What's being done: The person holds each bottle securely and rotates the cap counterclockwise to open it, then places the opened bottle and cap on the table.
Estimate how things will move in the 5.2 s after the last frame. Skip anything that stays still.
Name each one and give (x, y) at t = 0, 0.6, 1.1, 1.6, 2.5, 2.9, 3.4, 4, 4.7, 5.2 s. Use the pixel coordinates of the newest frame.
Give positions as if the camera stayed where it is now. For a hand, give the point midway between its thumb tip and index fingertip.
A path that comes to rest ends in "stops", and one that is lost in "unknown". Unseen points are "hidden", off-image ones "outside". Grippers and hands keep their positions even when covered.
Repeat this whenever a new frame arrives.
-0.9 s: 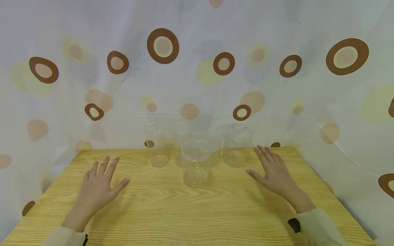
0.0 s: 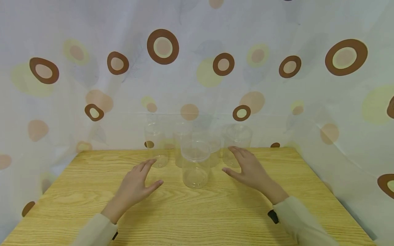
left hand: (166, 168) (184, 164) (192, 159) (195, 159) (195, 156) (195, 158) (196, 160) stops
right hand: (229, 157) (215, 152) (209, 149) (207, 149) (206, 145) (205, 145) (205, 146) (205, 147) (205, 147) (205, 143)

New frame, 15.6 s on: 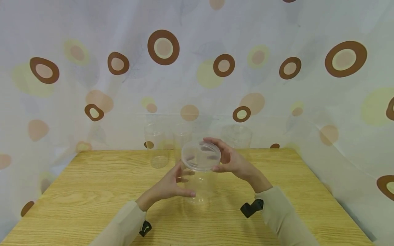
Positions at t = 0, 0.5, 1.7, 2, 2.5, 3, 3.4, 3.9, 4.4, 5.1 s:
wide clear plastic jar: (199, 180) (197, 180) (197, 180) (193, 180) (176, 178) (146, 170) (129, 167) (120, 167) (116, 165) (115, 165)
wide translucent screw lid: (201, 155) (198, 154) (199, 151) (205, 146) (221, 151) (241, 157) (256, 159) (269, 165) (272, 173) (270, 180)
left hand: (199, 171) (197, 167) (197, 171) (194, 172) (177, 171) (149, 163) (132, 161) (124, 161) (120, 162) (119, 164)
right hand: (211, 152) (212, 152) (210, 146) (216, 142) (230, 147) (248, 153) (262, 155) (269, 159) (268, 167) (263, 176)

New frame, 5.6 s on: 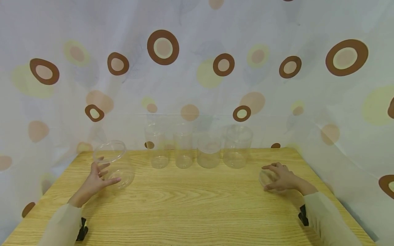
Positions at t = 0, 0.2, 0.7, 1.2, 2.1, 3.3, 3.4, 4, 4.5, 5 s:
left hand: (119, 165) (117, 165) (109, 154) (118, 140) (168, 149) (183, 143) (183, 143) (184, 141) (185, 141) (187, 145)
right hand: (265, 175) (267, 173) (270, 156) (263, 138) (220, 139) (196, 128) (196, 127) (192, 127) (193, 128) (194, 130)

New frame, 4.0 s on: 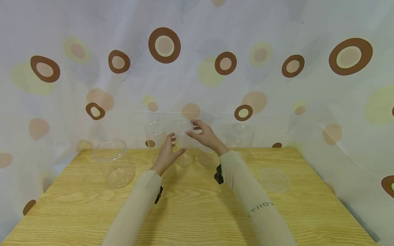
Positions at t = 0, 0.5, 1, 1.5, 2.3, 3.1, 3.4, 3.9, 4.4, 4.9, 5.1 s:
tall narrow clear plastic bottle: (184, 146) (185, 148) (188, 153) (191, 160) (194, 167) (195, 171) (195, 172) (195, 174) (193, 170) (194, 175) (195, 175)
small translucent screw cap: (184, 126) (185, 126) (188, 129) (191, 135) (195, 139) (197, 142) (196, 144) (197, 146) (194, 143) (197, 147) (197, 148)
left hand: (185, 140) (186, 140) (188, 144) (192, 152) (198, 159) (198, 161) (199, 162) (199, 164) (197, 162) (200, 166) (200, 167)
right hand: (193, 126) (194, 127) (195, 129) (197, 134) (202, 138) (202, 140) (201, 142) (203, 143) (203, 143) (205, 145) (206, 145)

